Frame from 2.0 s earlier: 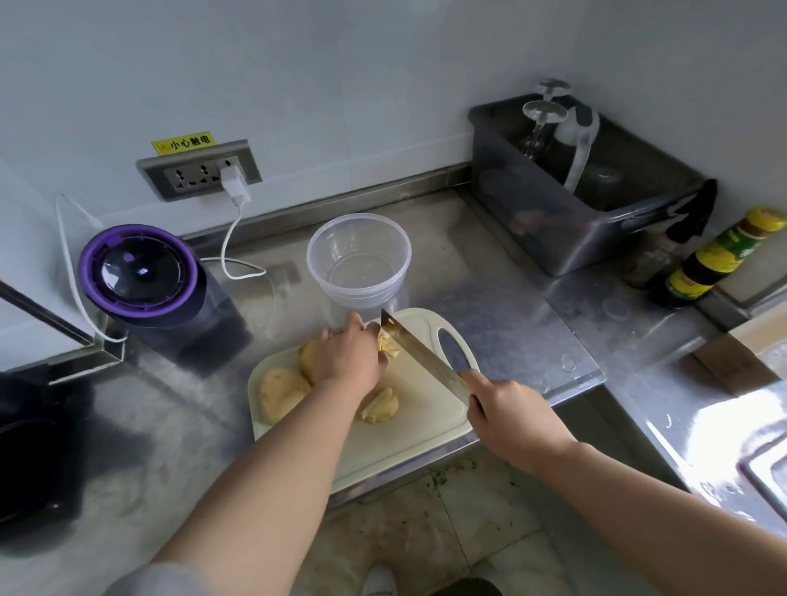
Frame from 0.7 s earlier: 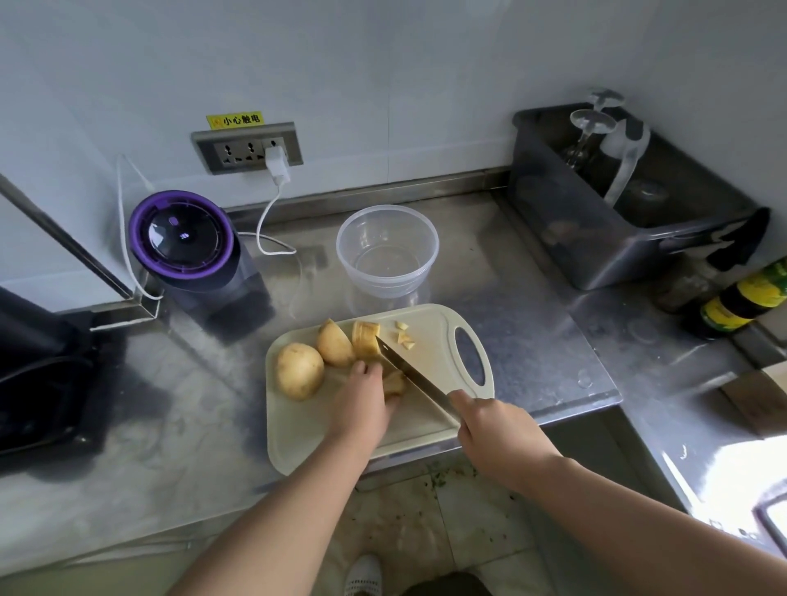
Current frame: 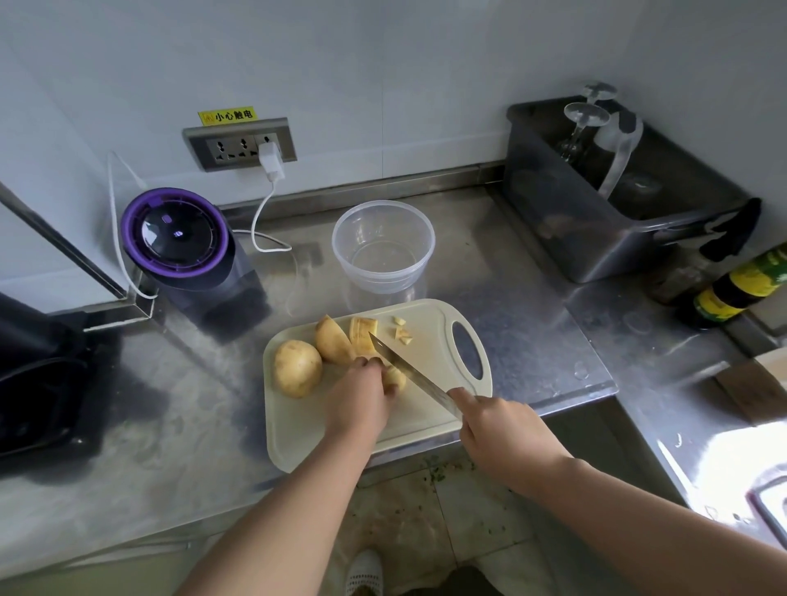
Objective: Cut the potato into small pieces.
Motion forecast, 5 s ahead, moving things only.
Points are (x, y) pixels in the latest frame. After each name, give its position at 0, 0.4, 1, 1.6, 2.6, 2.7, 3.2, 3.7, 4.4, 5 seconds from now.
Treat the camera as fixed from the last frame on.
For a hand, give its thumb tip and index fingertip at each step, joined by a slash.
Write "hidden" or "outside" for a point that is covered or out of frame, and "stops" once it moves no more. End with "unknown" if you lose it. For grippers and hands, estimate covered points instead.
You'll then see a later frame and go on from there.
steel kitchen cleaver: (422, 379) (417, 382) (420, 380) (414, 388) (411, 388) (412, 389) (415, 385) (407, 390) (404, 392) (421, 382)
left hand: (394, 374)/(381, 365) (392, 374)/(380, 367) (396, 375)/(383, 369) (386, 377)/(378, 374) (385, 379)/(379, 377) (383, 379)/(380, 376) (382, 384)/(376, 368) (376, 380)/(371, 376) (374, 381)/(373, 378) (390, 386)/(384, 377)
right hand: (473, 416)/(454, 398) (480, 424)/(453, 407) (472, 421)/(452, 399) (481, 433)/(451, 411) (477, 431)/(447, 411) (475, 432)/(443, 409) (475, 430)/(454, 413) (472, 435)/(448, 421) (468, 439)/(438, 414) (482, 427)/(462, 412)

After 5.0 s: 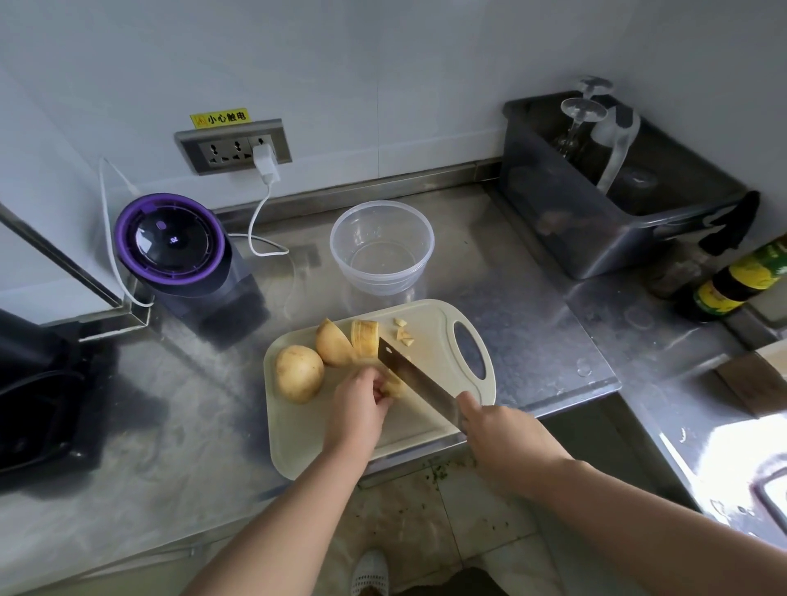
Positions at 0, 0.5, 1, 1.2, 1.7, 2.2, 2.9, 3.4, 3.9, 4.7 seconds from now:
steel kitchen cleaver: (424, 385) (434, 388) (436, 369) (439, 364) (437, 362) (417, 354) (415, 352) (419, 352) (428, 346) (414, 364)
potato piece cut in strips: (392, 386) (414, 359) (426, 347) stops
thick potato slice: (371, 338) (371, 338) (374, 337) (374, 336) (370, 336) (369, 337) (374, 336) (378, 333) (380, 309) (362, 321)
left hand: (393, 389)/(387, 380) (367, 354)/(363, 346) (371, 342)/(370, 311) (370, 342)/(369, 313) (374, 344)/(367, 316) (369, 340)/(366, 316) (369, 326)/(363, 319) (387, 331)/(366, 321) (373, 307)/(360, 334) (350, 319)/(354, 337)
right hand: (487, 428)/(467, 414) (486, 410)/(485, 410) (496, 389)/(483, 384) (497, 383)/(481, 376) (486, 379)/(479, 376) (454, 371)/(443, 355) (448, 371)/(441, 357) (459, 381)/(445, 363) (458, 371)/(451, 362) (464, 390)/(452, 374)

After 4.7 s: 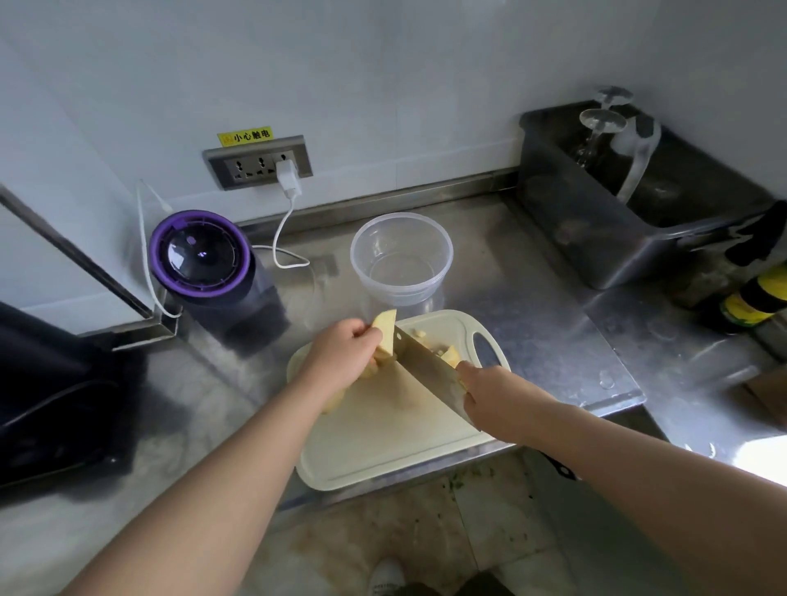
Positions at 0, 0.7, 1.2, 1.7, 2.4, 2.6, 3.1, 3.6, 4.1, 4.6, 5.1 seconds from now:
steel kitchen cleaver: (435, 375) (447, 398) (442, 404) (446, 398) (436, 402) (434, 401) (440, 400) (431, 403) (429, 403) (430, 407) (450, 363)
thick potato slice: (385, 332) (411, 401) (421, 397) stops
left hand: (373, 331)/(377, 348) (412, 408)/(396, 393) (409, 399)/(408, 390) (414, 396)/(412, 393) (414, 399)/(411, 395) (413, 400)/(410, 394) (412, 401)/(413, 392) (412, 404)/(414, 405) (412, 404)/(416, 409) (415, 404)/(415, 402) (408, 393)/(415, 372)
right hand: (486, 401)/(474, 385) (500, 435)/(484, 415) (513, 453)/(477, 428) (512, 435)/(483, 414) (511, 448)/(475, 422) (504, 448)/(468, 418) (503, 446)/(477, 428) (501, 448)/(473, 429) (497, 449)/(468, 427) (496, 455)/(464, 424) (505, 406)/(491, 391)

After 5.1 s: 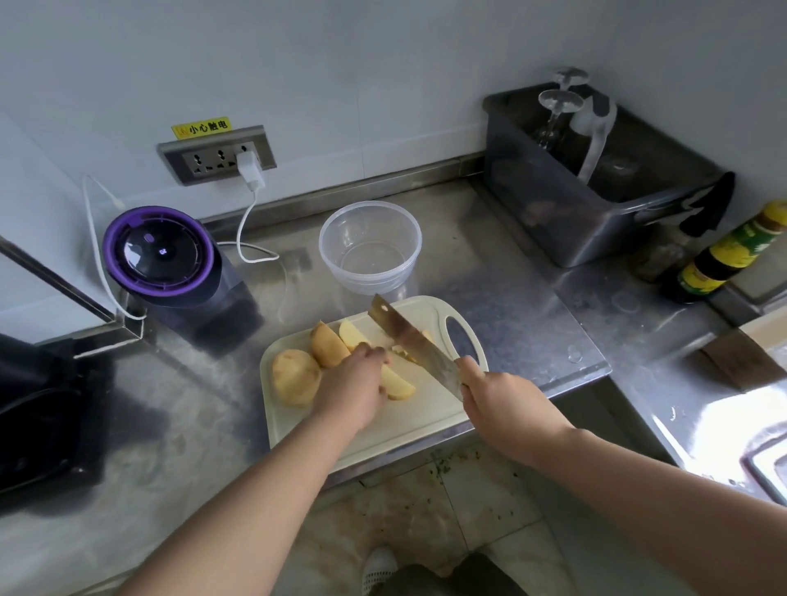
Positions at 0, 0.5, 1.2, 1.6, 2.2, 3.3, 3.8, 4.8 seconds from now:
steel kitchen cleaver: (421, 348) (431, 353) (416, 390) (419, 378) (410, 388) (408, 393) (405, 396) (401, 400)
left hand: (382, 381)/(388, 360) (395, 393)/(390, 368) (389, 400)/(375, 386) (395, 390)/(378, 375) (393, 384)/(380, 376) (387, 395)/(376, 383) (382, 392)/(376, 386) (374, 393)/(371, 387)
right hand: (475, 386)/(462, 372) (480, 386)/(468, 372) (479, 434)/(453, 418) (484, 418)/(455, 399) (479, 426)/(448, 405) (478, 431)/(448, 414) (472, 437)/(440, 413) (473, 434)/(439, 413)

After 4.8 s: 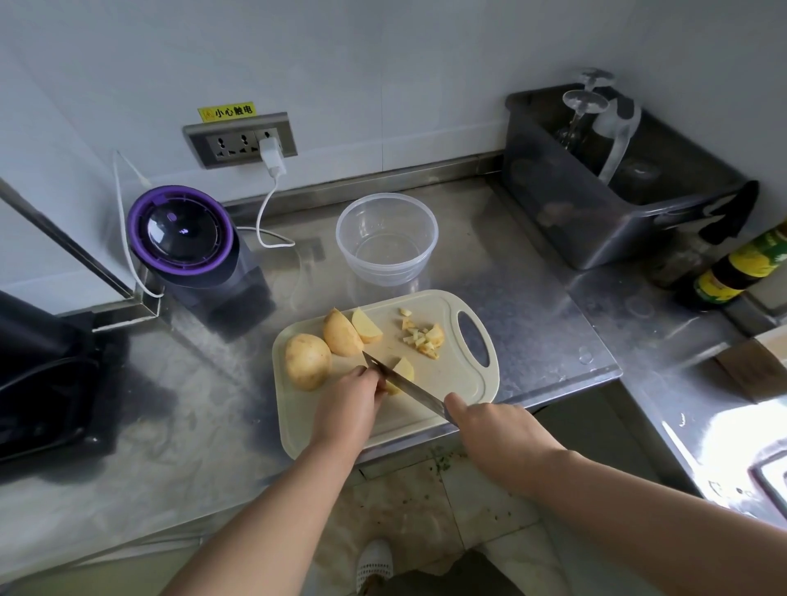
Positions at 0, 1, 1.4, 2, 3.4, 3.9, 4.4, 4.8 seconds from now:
steel kitchen cleaver: (412, 390) (433, 377) (425, 383) (434, 365) (444, 341) (465, 329) (457, 331) (416, 373)
thick potato slice: (400, 374) (413, 357) (419, 348) stops
thick potato slice: (366, 326) (366, 326) (366, 326) (377, 333) (378, 401) (375, 399) stops
left hand: (385, 381)/(381, 375) (374, 354)/(373, 349) (355, 304)/(359, 291) (373, 332)/(374, 310) (384, 407)/(383, 382) (419, 371)/(426, 323) (409, 357)/(416, 327) (362, 395)/(355, 379)
right hand: (482, 426)/(449, 404) (479, 399)/(476, 396) (483, 400)/(467, 389) (479, 379)/(470, 372) (482, 361)/(476, 356) (499, 351)/(499, 356) (493, 353)/(491, 353) (475, 394)/(456, 384)

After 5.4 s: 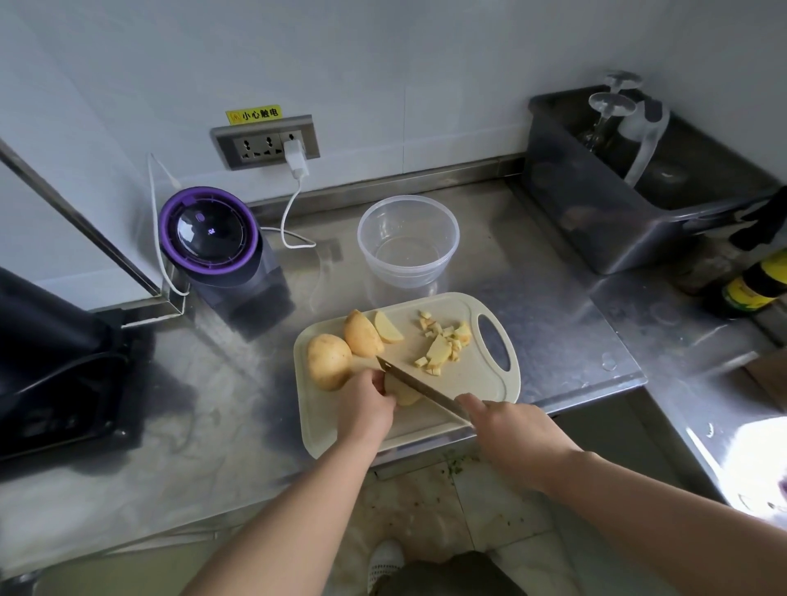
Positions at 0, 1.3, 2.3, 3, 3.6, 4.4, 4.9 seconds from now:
steel kitchen cleaver: (428, 391) (417, 390) (419, 388) (409, 394) (429, 361) (440, 385) (429, 396)
left hand: (392, 392)/(396, 381) (400, 390)/(393, 385) (399, 391)/(394, 385) (392, 395)/(390, 387) (376, 382)/(379, 368) (411, 395)/(394, 374) (403, 392)/(390, 378)
right hand: (494, 422)/(456, 394) (483, 429)/(447, 402) (479, 427)/(446, 397) (470, 435)/(439, 409) (478, 398)/(461, 379) (497, 423)/(472, 401) (494, 435)/(460, 413)

